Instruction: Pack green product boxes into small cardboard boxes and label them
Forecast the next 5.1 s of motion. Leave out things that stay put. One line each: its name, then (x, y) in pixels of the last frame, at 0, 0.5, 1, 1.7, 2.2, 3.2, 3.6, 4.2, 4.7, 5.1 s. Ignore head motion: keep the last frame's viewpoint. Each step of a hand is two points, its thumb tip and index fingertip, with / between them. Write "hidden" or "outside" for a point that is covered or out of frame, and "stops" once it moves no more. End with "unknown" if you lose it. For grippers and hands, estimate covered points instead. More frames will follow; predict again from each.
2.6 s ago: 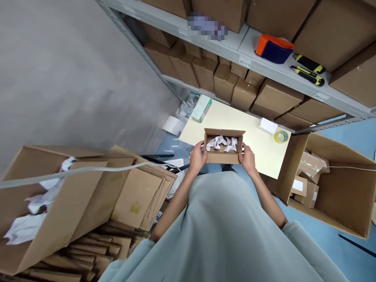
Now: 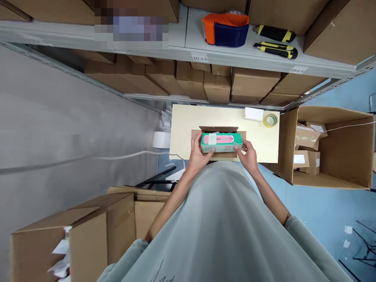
small cardboard box: (219, 144) (219, 144) (219, 144) (219, 143) (210, 147) (154, 232) (138, 250) (136, 251) outside outside
green product box: (222, 142) (219, 137) (220, 137) (218, 142) (208, 146) (149, 236) (132, 258) (129, 261) outside outside
left hand: (213, 149)/(202, 132) (212, 142)/(202, 127) (210, 141)/(207, 129) (202, 146)/(203, 138) (192, 155)/(190, 143) unknown
right hand: (235, 145)/(238, 139) (230, 142)/(232, 137) (227, 143)/(230, 138) (235, 145)/(235, 135) (229, 146)/(228, 136) (160, 206)/(152, 203) (142, 226)/(137, 221) outside/(77, 269) outside outside

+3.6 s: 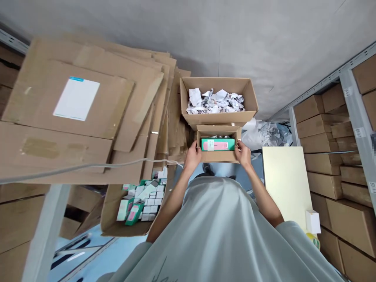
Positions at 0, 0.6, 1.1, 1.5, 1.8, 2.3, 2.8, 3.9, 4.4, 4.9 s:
green product box: (218, 144) (215, 141) (215, 137) (215, 137) (215, 137) (215, 137) (215, 137) (215, 137) (215, 137) (214, 141)
large crumpled paper wad: hidden (190, 95) (192, 97) (208, 96) (221, 131) (225, 141) stops
small crumpled paper wad: hidden hidden hidden hidden hidden hidden hidden (239, 98) (214, 140) (205, 143)
left hand: (198, 147)/(198, 140) (196, 146)/(197, 139) (196, 134)/(196, 124) (200, 120)/(196, 110) (221, 139)/(218, 126) (222, 143)/(224, 139) (222, 139)/(223, 131) (213, 113)/(216, 110) (210, 138)/(213, 137) (197, 147)/(196, 138)
right hand: (236, 146)/(234, 140) (231, 116)/(230, 118) (187, 102)/(190, 97) (212, 104)/(209, 101) (226, 135)/(223, 130) (230, 143)/(226, 139) (235, 119)/(233, 120) (238, 99)/(237, 94) (214, 137)/(214, 134) (237, 141)/(238, 138)

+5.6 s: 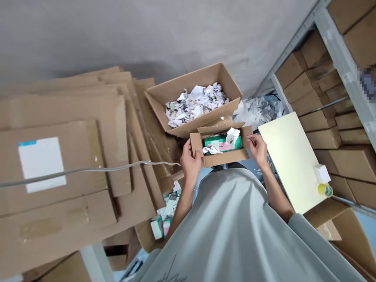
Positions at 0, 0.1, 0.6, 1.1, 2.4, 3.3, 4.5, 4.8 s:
small cardboard box: (222, 146) (231, 147) (285, 154) (301, 158) (304, 157) (309, 156) (305, 155) (306, 154)
green product box: (223, 144) (233, 145) (285, 155) (298, 157) (291, 157) (291, 157) hidden hidden
large crumpled paper wad: (233, 136) (242, 138) (291, 154) (305, 161) (304, 156) (309, 155) stops
small crumpled paper wad: (211, 149) (220, 148) (275, 149) (295, 151) (302, 154) (300, 154) hidden hidden
left hand: (197, 150)/(190, 139) (206, 146)/(202, 136) (268, 141)/(267, 136) (290, 142)/(289, 139) (300, 159)/(305, 152) (298, 154)/(297, 154) (297, 147)/(304, 139) (297, 147)/(301, 142)
right hand: (249, 139)/(246, 139) (258, 144)/(255, 143) (302, 166)/(298, 164) (313, 172)/(308, 170) (301, 162)/(306, 156) (315, 164)/(312, 160) (307, 162)/(311, 159) (309, 163)/(309, 161)

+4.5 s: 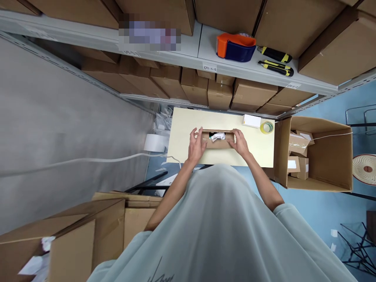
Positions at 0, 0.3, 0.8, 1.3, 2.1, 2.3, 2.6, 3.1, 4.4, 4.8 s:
left hand: (206, 141)/(201, 128) (205, 142)/(202, 133) (208, 145)/(209, 143) (209, 140)/(210, 137) (207, 138)/(206, 137) (206, 137)/(204, 136) (209, 142)/(209, 140) (211, 141)/(211, 141) (212, 145)/(217, 140) (220, 84)/(224, 84)
right hand: (228, 140)/(229, 131) (229, 140)/(229, 135) (220, 139)/(218, 138) (218, 141)/(217, 142) (230, 136)/(230, 134) (229, 137)/(229, 134) (234, 140)/(233, 139) (234, 139)/(233, 138) (235, 49)/(241, 41) (235, 57)/(239, 50)

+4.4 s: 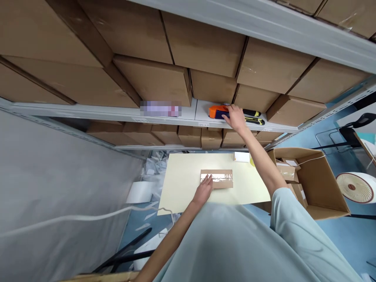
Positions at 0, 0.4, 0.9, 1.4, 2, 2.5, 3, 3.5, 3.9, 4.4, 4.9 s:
orange and blue tape dispenser: (221, 113) (220, 112) (225, 163) (223, 176) (221, 178) (219, 179) (220, 180) (217, 188) (224, 187) (225, 179) (223, 178)
left hand: (209, 186)/(214, 180) (213, 136)/(217, 135) (211, 168)/(207, 170) (206, 177)/(207, 177) (204, 180)/(203, 181) (204, 180)/(199, 184) (204, 181)/(204, 178) (202, 185)/(202, 186) (194, 186)/(195, 187) (194, 179)/(193, 181) (198, 179)/(196, 181)
right hand: (222, 113)/(225, 107) (222, 116)/(224, 111) (227, 173)/(229, 168) (225, 187)/(227, 180) (222, 188)/(224, 182) (222, 188)/(223, 182) (221, 190)/(223, 184) (216, 193)/(222, 187) (224, 191)/(231, 187) (222, 181)/(231, 179) (217, 180)/(227, 179)

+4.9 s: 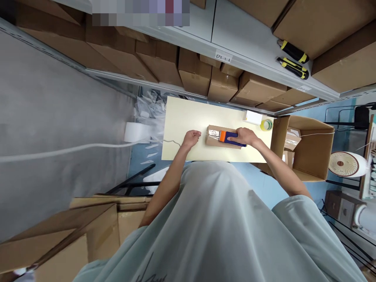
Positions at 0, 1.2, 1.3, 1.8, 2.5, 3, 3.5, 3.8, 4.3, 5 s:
orange and blue tape dispenser: (232, 138) (231, 140) (231, 139) (245, 140) (251, 139) (251, 144) (259, 121) (260, 68) (250, 42) (250, 46)
right hand: (226, 139)/(236, 139) (224, 141)/(234, 139) (224, 141)/(234, 139) (241, 142)/(248, 140) (251, 141)/(254, 137) (250, 144)/(251, 142) (258, 125)/(263, 122) (257, 79)/(265, 64) (251, 49)/(260, 31) (232, 149)/(231, 139)

